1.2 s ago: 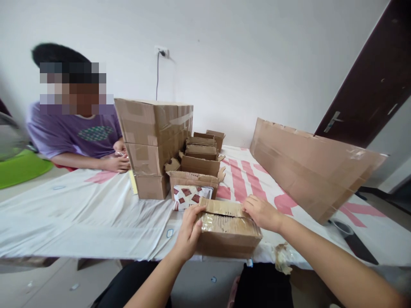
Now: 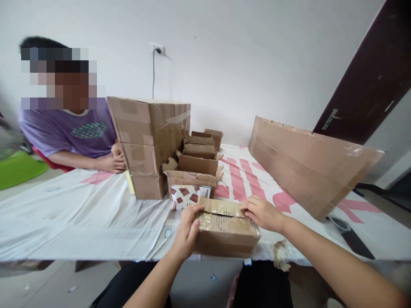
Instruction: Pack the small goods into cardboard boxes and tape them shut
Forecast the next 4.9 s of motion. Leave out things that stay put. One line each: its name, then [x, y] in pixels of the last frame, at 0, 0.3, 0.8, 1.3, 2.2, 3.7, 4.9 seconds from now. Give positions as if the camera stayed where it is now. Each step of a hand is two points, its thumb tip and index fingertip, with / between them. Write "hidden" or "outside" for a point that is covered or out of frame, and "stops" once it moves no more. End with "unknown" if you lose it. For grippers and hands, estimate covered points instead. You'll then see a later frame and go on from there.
green utility knife: hidden hidden hidden [252, 215] [273, 225] [243, 217] [260, 226]
right hand: [247, 211]/[243, 213] [252, 212]/[249, 215] [246, 212]/[245, 214] [258, 218]/[254, 220] [277, 234]/[276, 234] [236, 218]/[238, 216] [252, 227]/[249, 213]

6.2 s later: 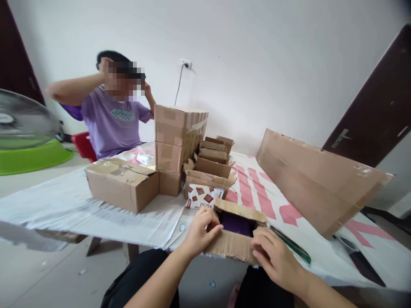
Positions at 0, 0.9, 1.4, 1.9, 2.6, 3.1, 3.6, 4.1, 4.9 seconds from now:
small brown cardboard box with torn tape: [236, 234] [241, 227] [242, 233] [244, 236] [248, 235] [248, 235] [242, 222] [203, 211] [206, 197]
purple tissue pack: [236, 225] [236, 225] [237, 225] [229, 222] [238, 163] [260, 171] [259, 260] [219, 247] [219, 243]
left hand: [222, 225]/[218, 229] [221, 226]/[223, 220] [232, 224]/[221, 219] [214, 224]/[214, 212] [247, 154]/[234, 151] [257, 173]/[246, 157] [211, 254]/[202, 228] [187, 234]/[174, 219] [195, 209]/[180, 194]
right hand: [257, 251]/[251, 249] [262, 225]/[257, 213] [250, 223]/[248, 215] [235, 225]/[234, 219] [251, 163]/[247, 163] [264, 174]/[260, 167] [264, 269]/[266, 244] [225, 256]/[228, 229] [228, 252]/[228, 228]

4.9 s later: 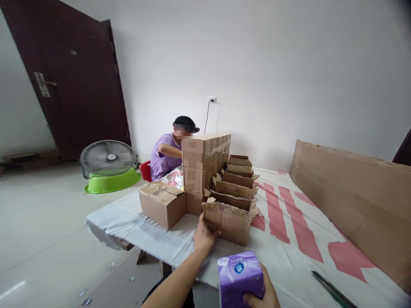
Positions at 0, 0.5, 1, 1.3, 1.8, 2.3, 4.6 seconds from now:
small brown cardboard box with torn tape: [228, 219] [231, 204] [231, 197] stops
purple tissue pack: [240, 279] [240, 276] [240, 275] [240, 274] [240, 268] [222, 210] [222, 209]
left hand: [216, 231]/[203, 214] [221, 215]/[208, 204] [223, 208]/[212, 200] [224, 207]/[213, 200] [230, 285]/[227, 239] [211, 219]/[208, 205] [204, 246]/[211, 241]

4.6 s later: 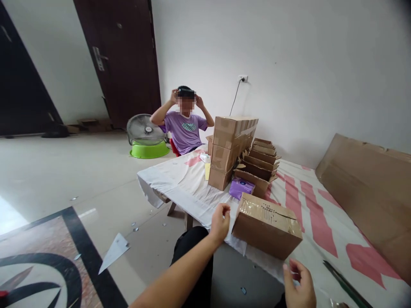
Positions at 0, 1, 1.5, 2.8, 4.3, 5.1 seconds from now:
green utility knife: [347, 286] [347, 286] [347, 286] [347, 286] [255, 194] [256, 197]
small blue-edged sticker: hidden [241, 255] [270, 293] [305, 281] stops
left hand: [226, 212]/[232, 210] [239, 251]/[238, 254] [273, 292]/[266, 291] [234, 213]/[233, 212] [245, 203]/[248, 204] [244, 203]/[247, 206]
right hand: [285, 263]/[290, 259] [244, 299]/[247, 284] [274, 292]/[274, 293] [315, 272]/[311, 266] [261, 199]/[256, 203] [262, 202]/[267, 211]

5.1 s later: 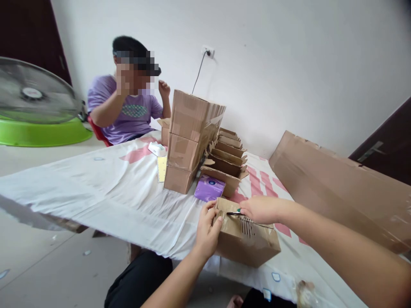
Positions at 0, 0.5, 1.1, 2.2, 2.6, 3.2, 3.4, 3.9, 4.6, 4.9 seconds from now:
green utility knife: [240, 212] [289, 229] [296, 262] hidden hidden hidden hidden hidden hidden hidden
left hand: [220, 216]/[223, 219] [221, 216]/[222, 218] [222, 217]/[224, 215] [224, 220]/[229, 220] [224, 220]/[229, 221] [224, 220]/[229, 223] [224, 220]/[230, 222] [224, 221]/[228, 224] [225, 222]/[231, 220] [225, 222]/[231, 221]
right hand: [242, 212]/[248, 221] [293, 227]/[292, 236] [302, 264]/[295, 255] [234, 216]/[232, 221] [233, 215]/[231, 218] [232, 217]/[230, 219] [235, 214]/[231, 218] [232, 217]/[230, 219] [237, 215]/[232, 215] [236, 219]/[231, 215]

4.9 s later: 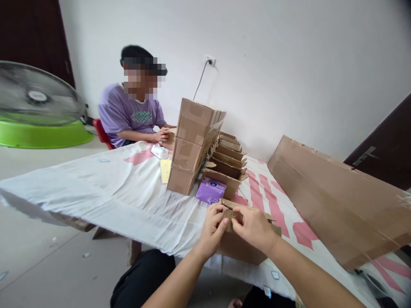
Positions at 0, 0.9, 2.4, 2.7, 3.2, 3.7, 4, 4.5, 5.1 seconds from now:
right hand: [237, 217]/[232, 214] [235, 214]/[231, 216] [244, 213]/[240, 210] [240, 217]/[238, 215] [241, 214]/[240, 220] [238, 216]/[239, 221] [243, 217]/[238, 218] stops

